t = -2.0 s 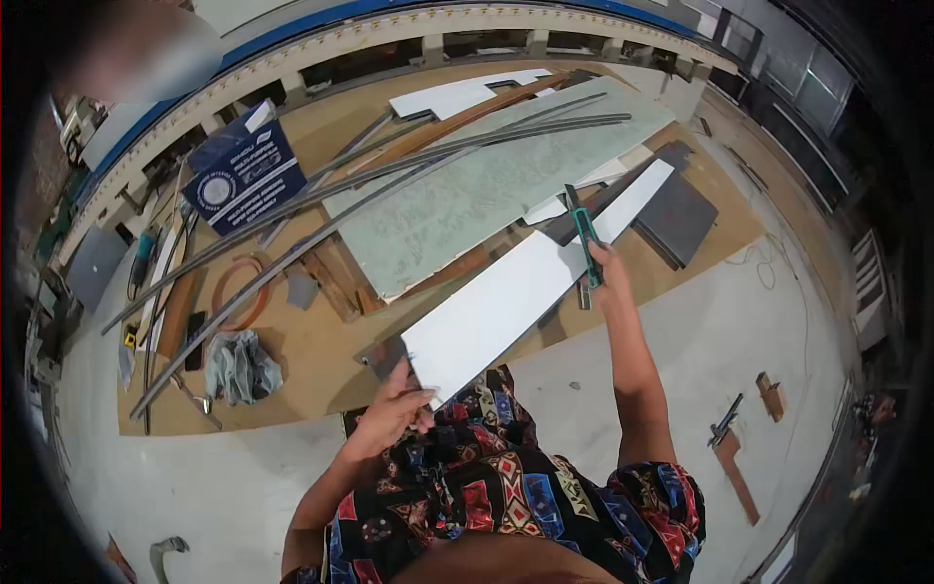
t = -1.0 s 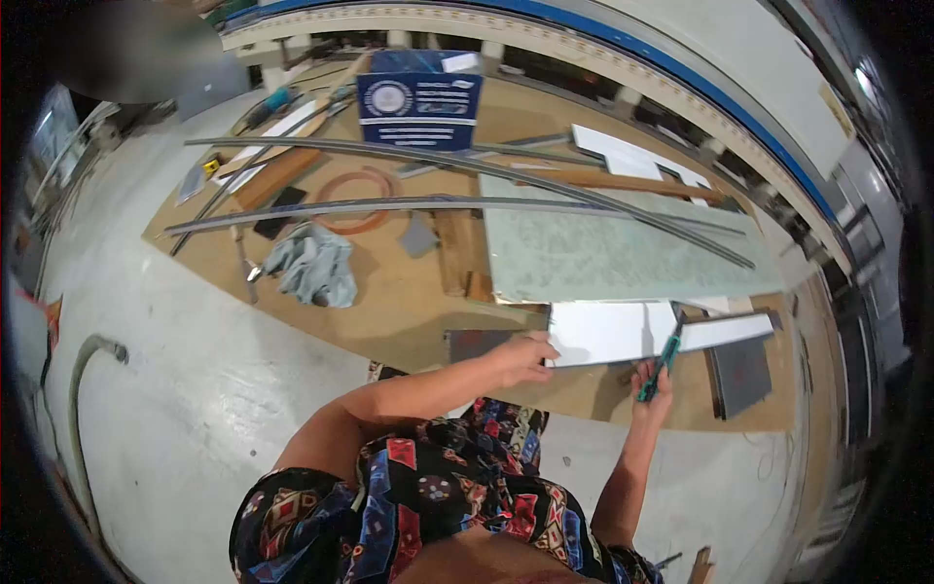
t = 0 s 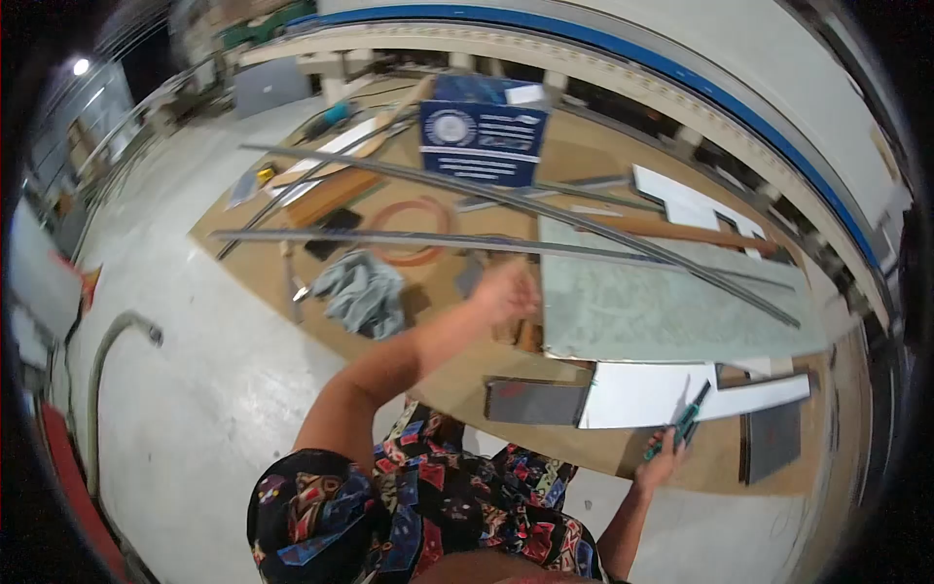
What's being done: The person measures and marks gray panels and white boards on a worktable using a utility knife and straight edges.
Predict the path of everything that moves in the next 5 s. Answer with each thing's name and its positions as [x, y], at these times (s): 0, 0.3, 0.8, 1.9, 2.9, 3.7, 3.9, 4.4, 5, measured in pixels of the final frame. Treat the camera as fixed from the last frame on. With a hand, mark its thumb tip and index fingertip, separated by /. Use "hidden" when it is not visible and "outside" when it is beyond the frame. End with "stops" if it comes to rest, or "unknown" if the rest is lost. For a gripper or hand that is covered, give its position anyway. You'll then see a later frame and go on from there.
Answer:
green utility knife: [684, 418] [687, 419] [684, 420] [684, 422] [688, 433] [704, 423] [734, 451] [617, 417] [640, 393]
long gray edge strip: [533, 206] [533, 206] [613, 210] [582, 228] [217, 463] [669, 407] [682, 381] [655, 379] [629, 369]
left hand: [521, 262]/[531, 280] [506, 213]/[509, 221] [505, 192]/[502, 206] [531, 222]/[544, 212] [446, 250]/[457, 258] [400, 328]/[414, 314] [394, 319]/[410, 306] [389, 324]/[403, 311] [362, 332]/[374, 319]
right hand: [674, 429]/[671, 430] [666, 428]/[672, 430] [664, 428]/[674, 428] [667, 429]/[676, 423] [704, 467]/[698, 439] [718, 425]/[715, 414] [732, 459]/[745, 450] [611, 461]/[628, 418] [642, 423]/[652, 394]

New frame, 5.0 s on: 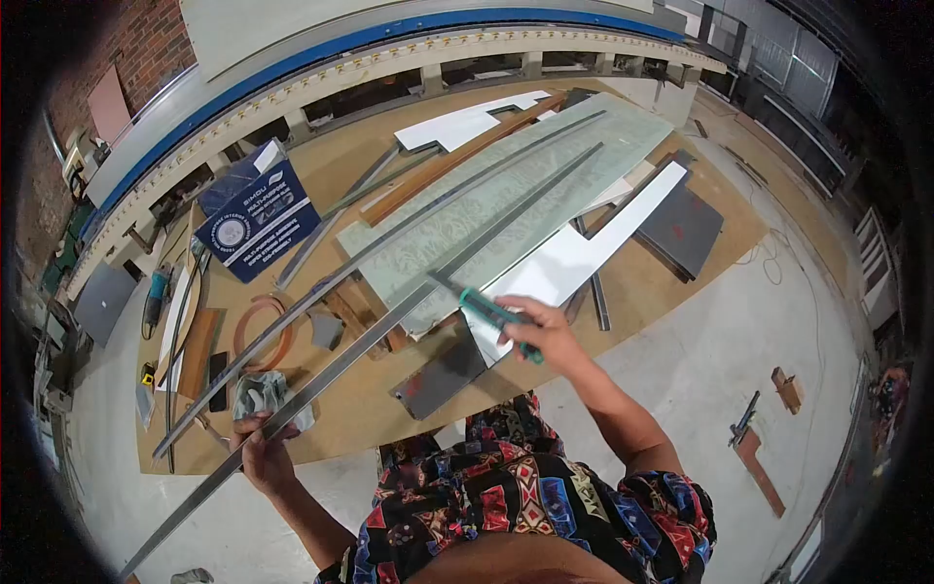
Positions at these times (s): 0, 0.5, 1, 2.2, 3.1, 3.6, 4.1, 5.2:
green utility knife: [486, 311] [580, 226] [605, 207] [502, 258] [396, 294] [458, 225] [473, 245] [493, 289]
long gray edge strip: [387, 323] [373, 330] [397, 333] [421, 265] [404, 309] [424, 287] [430, 311] [377, 336]
left hand: [253, 438]/[255, 423] [224, 450]/[229, 435] [199, 475]/[204, 476] [329, 320]/[334, 315] [399, 319]/[379, 295] [211, 550]/[198, 481] [188, 527]/[182, 504] [184, 486]/[197, 473]
right hand: [510, 331]/[499, 303] [587, 237]/[586, 223] [608, 210]/[611, 202] [517, 273]/[502, 271] [413, 305]/[402, 302] [469, 236]/[462, 240] [483, 253]/[478, 257] [503, 313]/[507, 284]

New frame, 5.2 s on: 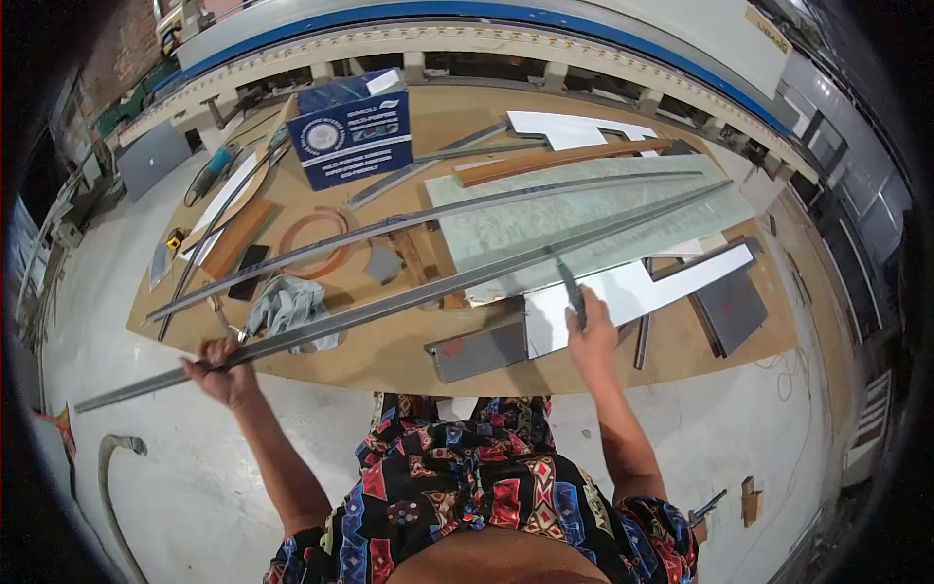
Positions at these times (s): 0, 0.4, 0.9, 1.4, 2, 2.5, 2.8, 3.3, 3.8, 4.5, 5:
green utility knife: [572, 288] [472, 310] [436, 321] [420, 316] [172, 389] [262, 366] [418, 310] [428, 333] [476, 315] [595, 249] [641, 233]
long gray edge strip: [445, 288] [398, 289] [354, 301] [326, 309] [317, 311] [429, 268] [443, 252] [455, 252] [432, 262] [461, 261] [469, 258]
left hand: [177, 359]/[199, 351] [265, 311]/[294, 291] [321, 309]/[326, 276] [353, 314]/[358, 289] [382, 306]/[381, 277] [366, 289]/[366, 271] [316, 284]/[321, 277] [266, 304]/[280, 298] [230, 323]/[246, 318] [236, 333]/[248, 328] [241, 333]/[260, 330]
right hand: [572, 313]/[586, 289] [477, 339]/[489, 304] [449, 350]/[446, 326] [435, 347]/[439, 315] [220, 410]/[179, 398] [313, 390]/[268, 346] [442, 349]/[442, 306] [452, 362]/[452, 328] [497, 341]/[493, 310] [601, 268]/[602, 256] [636, 253]/[650, 240]

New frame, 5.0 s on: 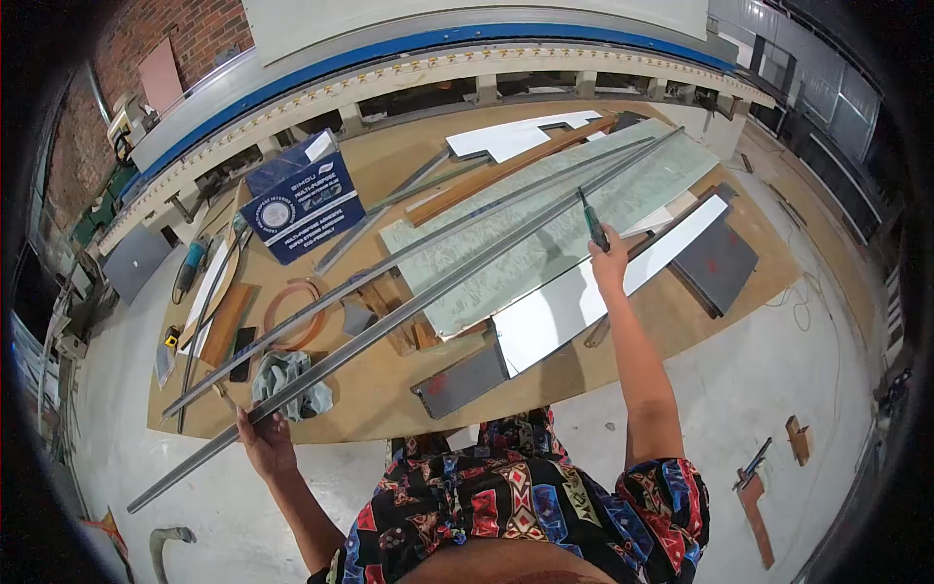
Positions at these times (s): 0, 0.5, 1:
green utility knife: [593, 222] [522, 277] [388, 358]
long gray edge strip: [420, 299] [383, 316] [333, 338]
left hand: [237, 413]/[252, 406] [324, 376]/[331, 357] [354, 351]/[359, 335]
right hand: [593, 243]/[603, 226] [526, 307]/[535, 275] [411, 386]/[394, 347]

